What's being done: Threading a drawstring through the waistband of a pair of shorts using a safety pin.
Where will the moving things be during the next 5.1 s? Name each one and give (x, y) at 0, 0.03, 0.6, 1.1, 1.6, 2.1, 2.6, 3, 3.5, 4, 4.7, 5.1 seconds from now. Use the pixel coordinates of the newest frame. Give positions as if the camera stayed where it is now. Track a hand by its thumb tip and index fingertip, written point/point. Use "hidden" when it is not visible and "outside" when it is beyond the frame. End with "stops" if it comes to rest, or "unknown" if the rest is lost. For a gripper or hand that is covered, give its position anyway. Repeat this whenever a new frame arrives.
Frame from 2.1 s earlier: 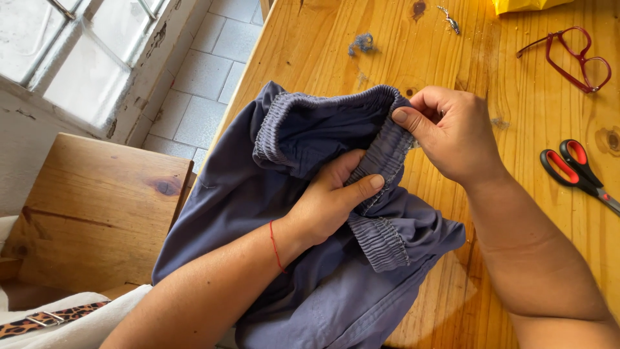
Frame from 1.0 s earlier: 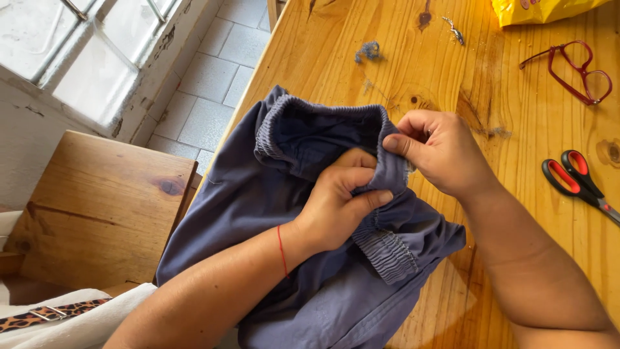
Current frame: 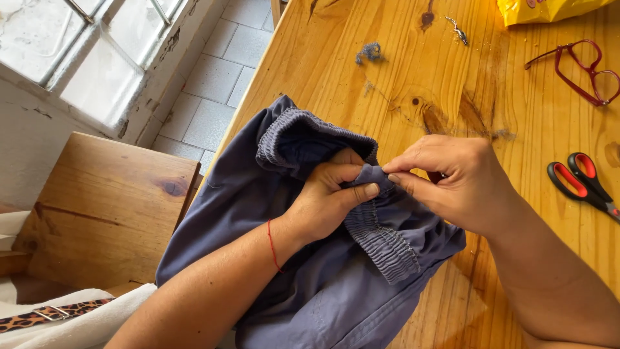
small silver scissors: hidden hidden (485, 134) (401, 177) (400, 177) (396, 180) (397, 179) (403, 175) stops
left hand: (379, 188)/(380, 188) (379, 189)/(381, 188) (378, 189)/(379, 184) (371, 177)/(378, 179) (370, 170)/(374, 183) (370, 172)/(365, 191) (371, 171)/(363, 191) (366, 167)/(363, 188) (370, 169)/(361, 192) (366, 167)/(365, 188) (369, 168)/(367, 188) (377, 179)/(382, 175)
right hand: (390, 177)/(385, 169) (389, 177)/(385, 170) (409, 158)/(410, 165) (411, 177)/(387, 156) (393, 178)/(394, 174) (389, 183)/(401, 187) (390, 183)/(400, 185) (386, 175)/(401, 174) (389, 177)/(403, 183) (386, 175)/(398, 173) stops

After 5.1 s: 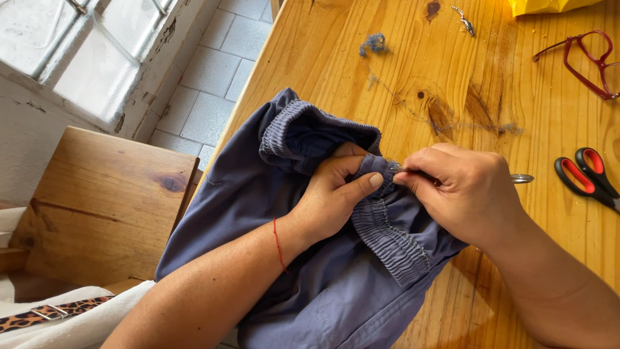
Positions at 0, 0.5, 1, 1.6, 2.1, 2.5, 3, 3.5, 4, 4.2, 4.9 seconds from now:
small silver scissors: (409, 171) (409, 172) (414, 171) (415, 170) (428, 185) (418, 184) (428, 169) (437, 175) (416, 168) (408, 165) (411, 171)
left hand: (381, 176)/(385, 172) (382, 178)/(383, 180) (382, 178)/(383, 181) (383, 178)/(384, 180) (384, 180)/(381, 187) (389, 182)/(380, 191) (386, 184)/(387, 185) (386, 183)/(387, 182) (383, 181)/(389, 174) stops
right hand: (394, 173)/(404, 173) (395, 174)/(405, 175) (393, 179)/(401, 174) (397, 182)/(397, 168) (395, 176)/(389, 170) (400, 173)/(399, 175) (410, 160)/(409, 162) (396, 172)/(395, 167) (423, 153)/(427, 114) (410, 169)/(404, 153) (396, 173)/(405, 171)

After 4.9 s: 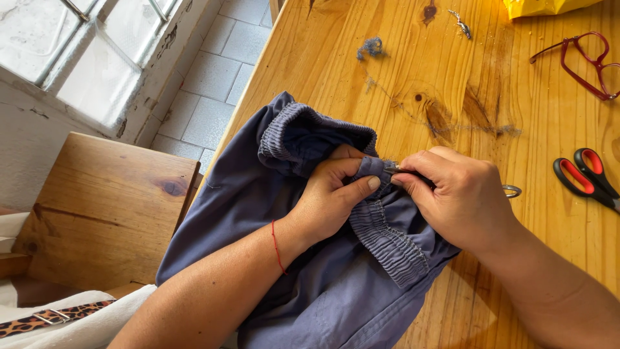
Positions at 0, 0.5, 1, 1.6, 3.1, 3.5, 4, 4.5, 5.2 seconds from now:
small silver scissors: (409, 173) (408, 170) (402, 171) (413, 168) (436, 162) (405, 175) (405, 174) (405, 175) (427, 171)
right hand: (393, 175)/(402, 173) (390, 175)/(399, 167) (390, 179)/(398, 169) (391, 171)/(402, 165) (402, 156)/(408, 162) (402, 177)/(401, 171) (397, 175)/(399, 173) (396, 176)/(400, 174) (393, 177)/(400, 162)

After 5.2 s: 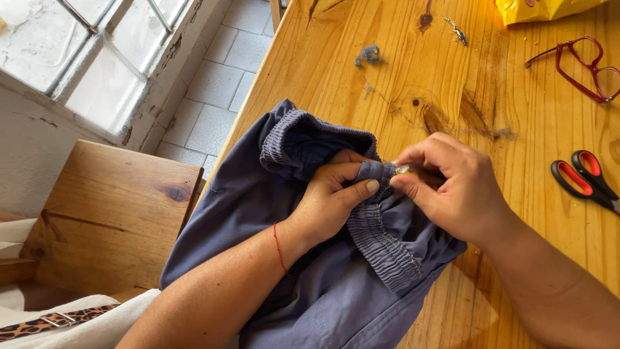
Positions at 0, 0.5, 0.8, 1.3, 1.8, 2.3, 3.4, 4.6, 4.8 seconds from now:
small silver scissors: (424, 173) (427, 169) (456, 174) (514, 184) (510, 185) (510, 185) (492, 175) (421, 170) (426, 161)
right hand: (391, 179)/(398, 164) (391, 158)/(395, 163) (427, 165)/(411, 123) (427, 173)/(398, 159) (395, 175)/(404, 177) (393, 177)/(404, 180) (389, 175)/(389, 173) (387, 162)/(386, 166) (400, 149)/(402, 155)

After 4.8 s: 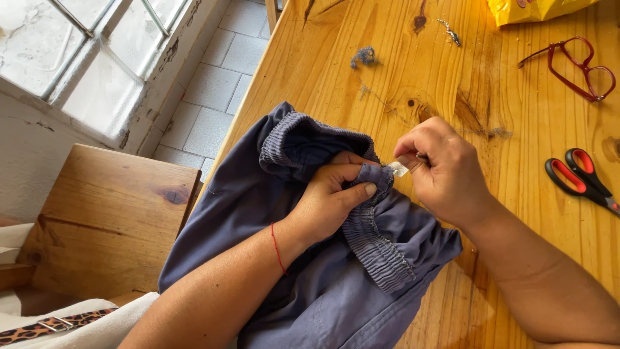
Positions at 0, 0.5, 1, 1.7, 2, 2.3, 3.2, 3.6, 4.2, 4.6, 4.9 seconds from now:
blue shorts with elastic waistband: (325, 251) (329, 265) (332, 268) (330, 249) (328, 239) stops
small silver scissors: (422, 160) (512, 98) (490, 97) (455, 96) (396, 140) (394, 146) (414, 127) (410, 143) (394, 164) stops
left hand: (378, 186)/(385, 173) (365, 193)/(362, 204) (374, 199)/(366, 207) (362, 112)/(360, 107) (344, 152)/(337, 149) (328, 164)/(324, 170) (330, 160)/(324, 161) (326, 161)/(319, 171) (320, 155)/(318, 173) (288, 134)/(295, 156) (300, 145)/(295, 159)
right hand: (396, 148)/(398, 154) (496, 85)/(491, 92) (411, 148)/(388, 114) (408, 97)/(402, 97) (374, 154)/(354, 138) (363, 151)/(348, 149) (381, 120)/(382, 133) (371, 147)/(355, 138) (358, 186)/(362, 162) (372, 182)/(380, 178) (370, 178)/(386, 178)

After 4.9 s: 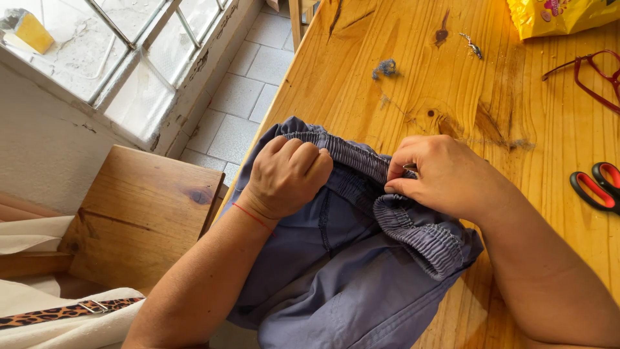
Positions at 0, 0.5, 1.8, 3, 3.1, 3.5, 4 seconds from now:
small silver scissors: (411, 171) (411, 167) (420, 151) (409, 151) (411, 147) (486, 159) (487, 156)
left hand: (322, 149)/(318, 162) (315, 151)/(313, 165) (381, 164)/(375, 152) (265, 76)/(298, 85) (284, 82)/(306, 93) (288, 125)/(299, 131) (282, 157)/(282, 155)
right hand: (387, 183)/(403, 184) (389, 183)/(392, 159) (389, 170)/(388, 157) (400, 160)/(395, 153) (399, 159)/(395, 152) (400, 153)/(397, 146) (400, 151)/(396, 145)

